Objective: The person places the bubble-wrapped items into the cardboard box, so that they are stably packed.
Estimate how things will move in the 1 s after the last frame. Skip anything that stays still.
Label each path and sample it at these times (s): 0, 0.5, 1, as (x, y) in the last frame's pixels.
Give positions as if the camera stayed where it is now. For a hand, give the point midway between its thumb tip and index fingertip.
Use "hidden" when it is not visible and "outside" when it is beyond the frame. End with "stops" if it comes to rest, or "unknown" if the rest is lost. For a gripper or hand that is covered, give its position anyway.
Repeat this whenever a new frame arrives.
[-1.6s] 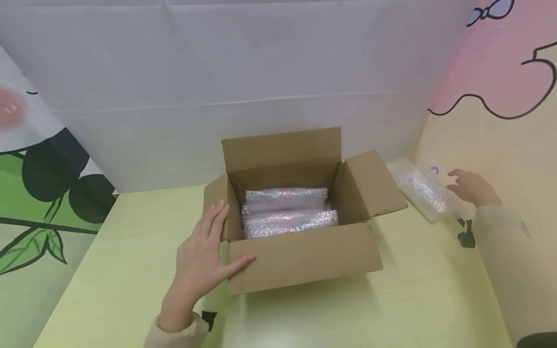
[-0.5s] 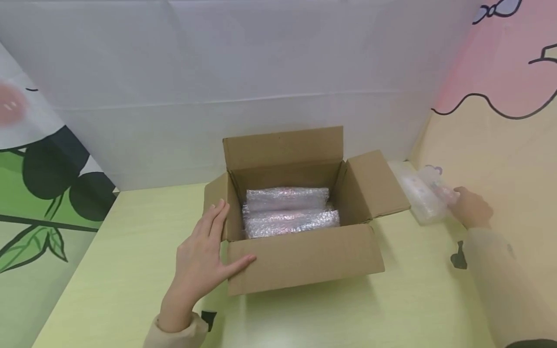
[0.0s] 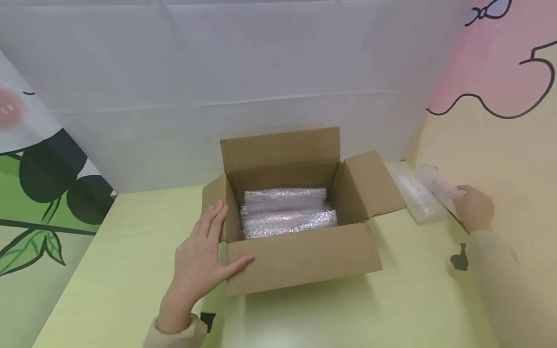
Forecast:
bubble-wrapped pink and green item: (440, 187) (455, 156) hidden
right hand: (446, 190) (463, 163) unknown

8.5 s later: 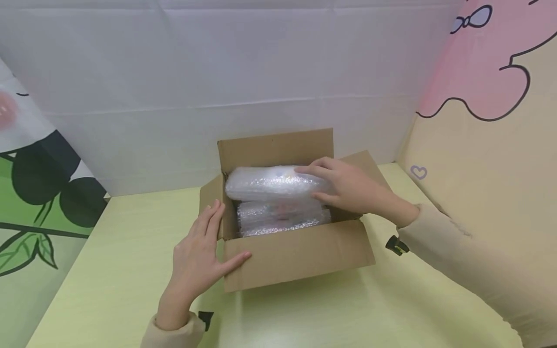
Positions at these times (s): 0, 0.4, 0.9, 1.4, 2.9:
long white bubble-wrapped item: (278, 183) (280, 197) (280, 198) (278, 191) (279, 185)
right hand: (297, 184) (294, 197) (294, 190) (290, 183) unknown

